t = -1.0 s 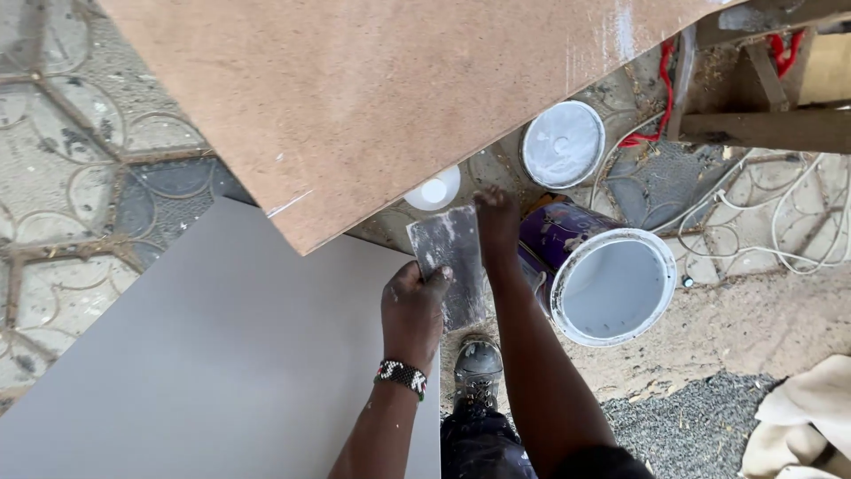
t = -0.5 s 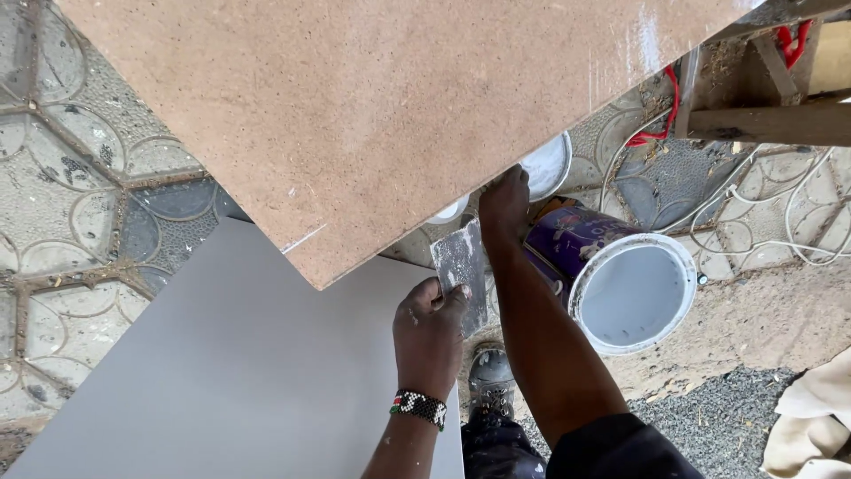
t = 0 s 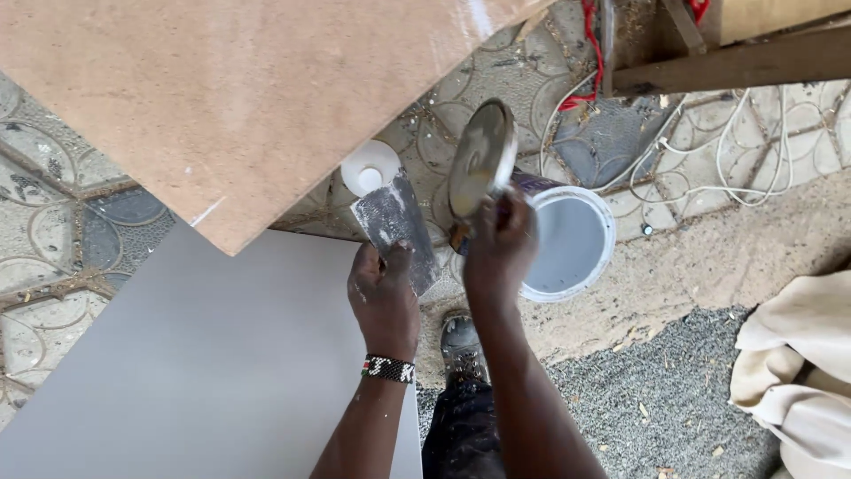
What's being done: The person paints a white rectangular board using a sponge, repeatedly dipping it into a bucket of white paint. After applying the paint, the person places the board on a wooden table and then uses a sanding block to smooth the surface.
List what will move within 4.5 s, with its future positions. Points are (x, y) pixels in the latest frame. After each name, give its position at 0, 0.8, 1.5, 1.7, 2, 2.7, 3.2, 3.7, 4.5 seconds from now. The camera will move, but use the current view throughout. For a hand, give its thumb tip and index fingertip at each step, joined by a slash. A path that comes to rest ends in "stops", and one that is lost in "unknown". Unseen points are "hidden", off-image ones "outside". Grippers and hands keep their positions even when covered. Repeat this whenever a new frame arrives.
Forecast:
white rectangular board: (219, 373) (219, 373) (219, 373) (219, 373) (219, 373) (273, 369) (257, 328) (76, 386) (47, 454)
dark sandpaper sheet: (396, 233) (460, 279) (390, 248) (408, 246) (416, 252) (306, 402) outside outside outside
round metal paint can lid: (481, 160) (563, 251) (572, 249) stops
white plastic bottle with yellow label: (370, 169) (370, 169) (419, 159) (471, 132) (502, 108) (513, 111) stops
left hand: (399, 254)/(404, 251) (452, 287)/(452, 297) (394, 252)/(396, 246) (408, 251)/(408, 245) (410, 249)/(416, 247) outside outside/(235, 461) outside outside
right hand: (494, 201)/(506, 191) (582, 309)/(578, 304) (437, 164)/(455, 156) (488, 133)/(508, 123) (520, 119)/(554, 86) (305, 412)/(321, 380) outside outside outside

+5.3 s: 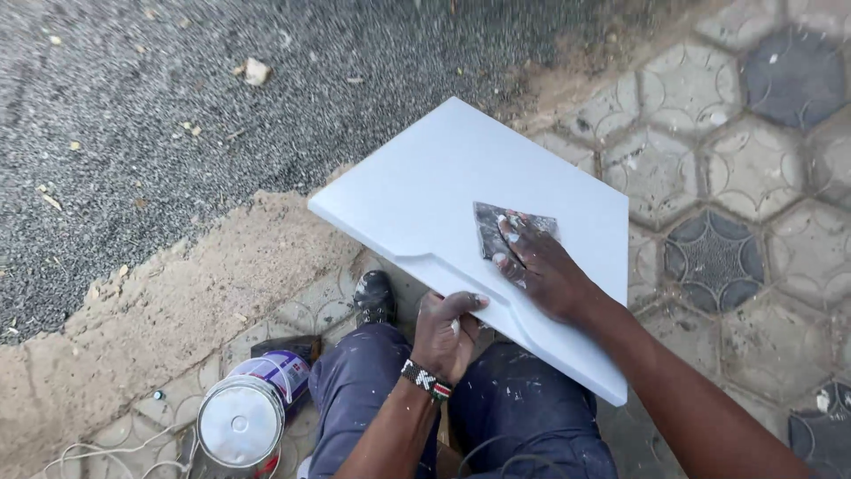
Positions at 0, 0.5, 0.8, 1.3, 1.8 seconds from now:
white rectangular board: (479, 233) (454, 298) (462, 383) (476, 342) (443, 411)
dark sandpaper sheet: (513, 234) (511, 379) (491, 465) outside (525, 469)
left hand: (487, 300)/(478, 284) (493, 445)/(474, 417) outside (349, 389)/(327, 361) outside/(314, 477)
right hand: (494, 263)/(499, 229) (478, 421)/(493, 352) outside/(470, 427) outside outside/(500, 440)

